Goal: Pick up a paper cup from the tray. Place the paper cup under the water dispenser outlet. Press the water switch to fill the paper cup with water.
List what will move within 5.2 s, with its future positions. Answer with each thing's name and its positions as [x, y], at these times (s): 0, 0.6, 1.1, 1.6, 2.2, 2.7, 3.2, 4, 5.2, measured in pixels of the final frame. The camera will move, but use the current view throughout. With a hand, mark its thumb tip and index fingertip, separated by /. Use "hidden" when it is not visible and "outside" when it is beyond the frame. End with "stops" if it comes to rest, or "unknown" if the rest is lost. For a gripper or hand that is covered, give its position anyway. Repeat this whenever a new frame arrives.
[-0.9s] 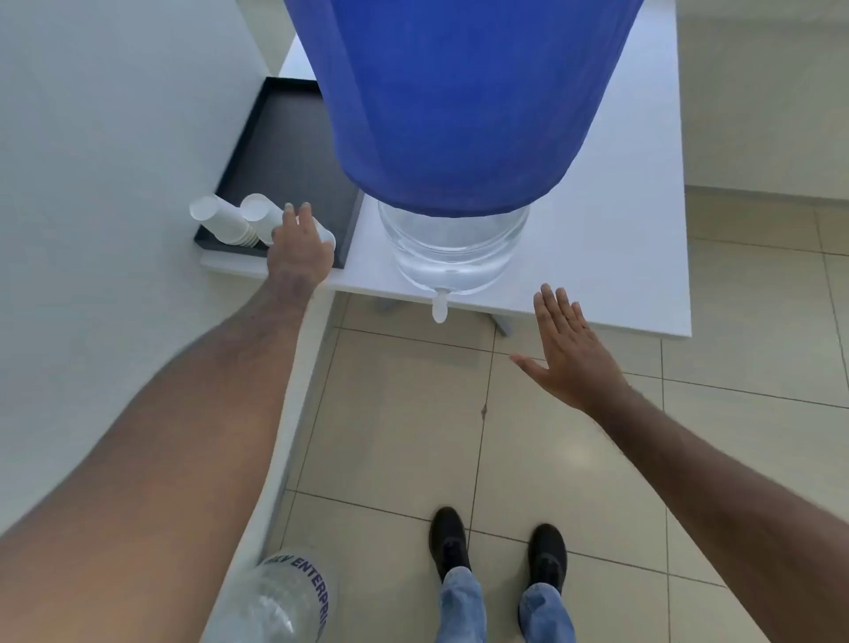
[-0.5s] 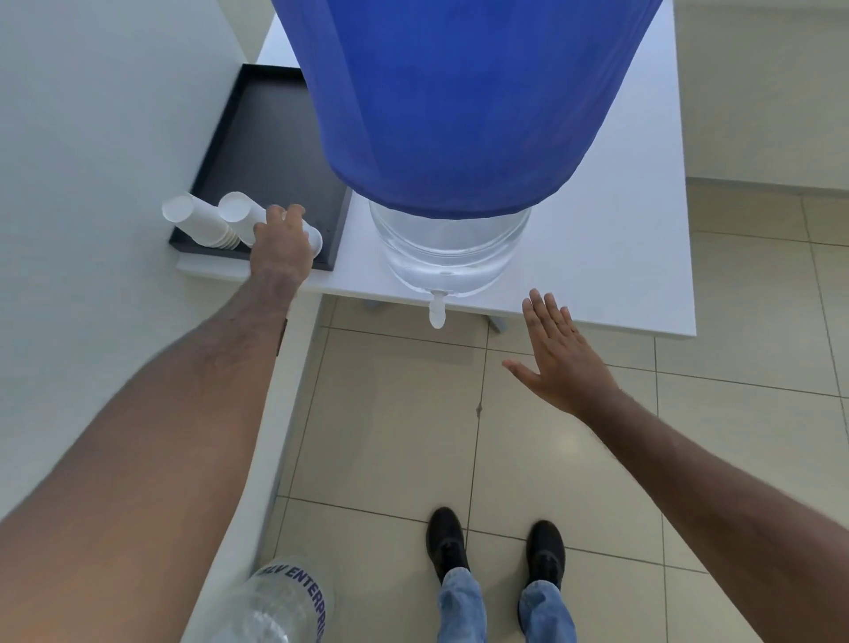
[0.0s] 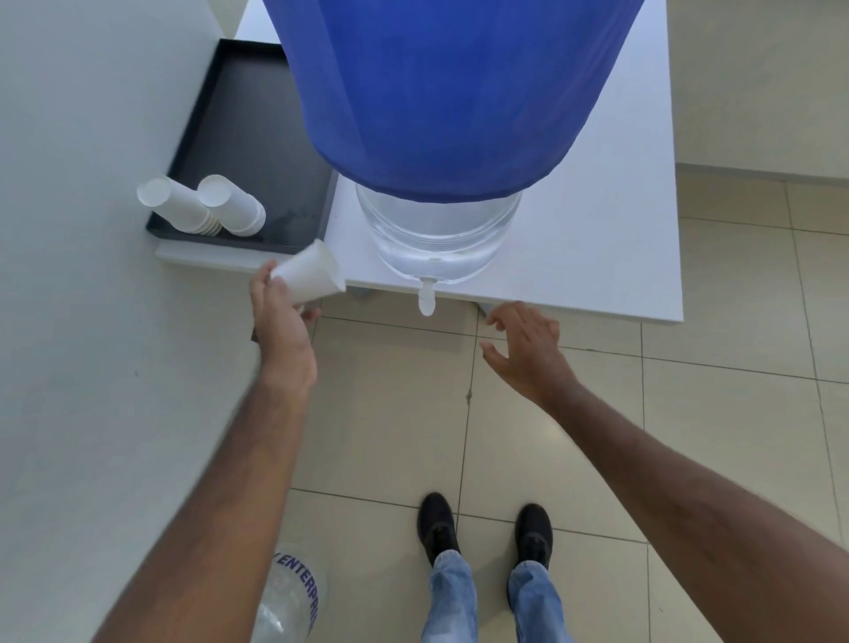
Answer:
white paper cup: [308, 273] [432, 364] [435, 322] [427, 319] [427, 316] [427, 317] [427, 316] [430, 317] [432, 321]
left hand: [287, 292]/[291, 271] [420, 376]/[438, 366] [430, 332]/[412, 307] [424, 315]/[424, 293] [422, 291]/[421, 283] [418, 288]/[420, 284] [420, 289]/[421, 284] [418, 290]/[420, 285] [425, 320]/[421, 306]
right hand: [484, 349]/[489, 330] [424, 390]/[441, 351] [419, 344]/[441, 316] [409, 341]/[432, 311] [411, 338]/[434, 309] [414, 339]/[435, 310] [415, 338]/[437, 309] [416, 340]/[437, 310] [416, 343]/[438, 316]

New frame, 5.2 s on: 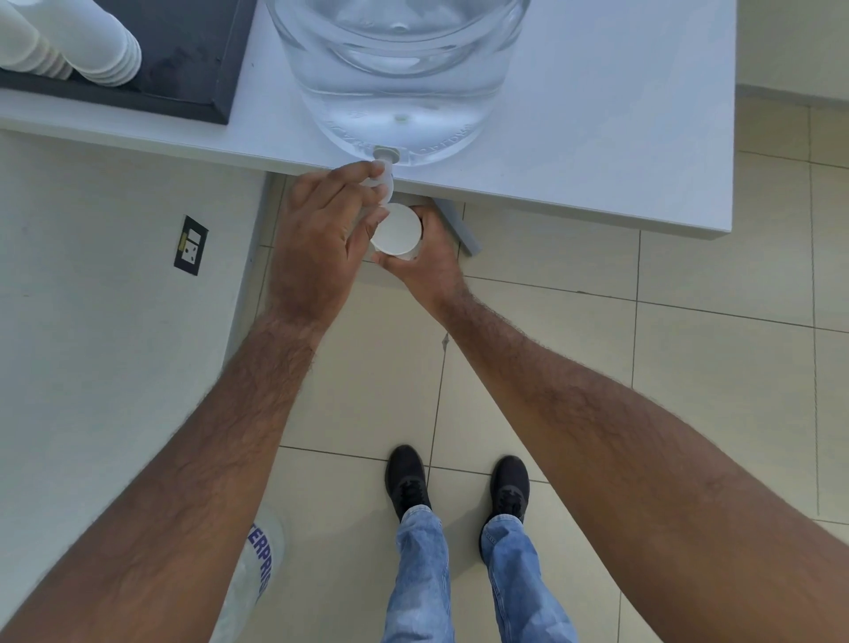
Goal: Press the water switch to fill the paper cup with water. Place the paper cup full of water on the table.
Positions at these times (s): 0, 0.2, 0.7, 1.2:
white paper cup: [395, 229] [406, 243] [541, 211] [649, 164]
left hand: [378, 210]/[373, 190] [367, 218]/[374, 187] [416, 214]/[434, 173] [541, 205]/[528, 147]
right hand: [373, 258]/[404, 222] [387, 272]/[417, 234] [513, 244]/[554, 198] [613, 190]/[661, 152]

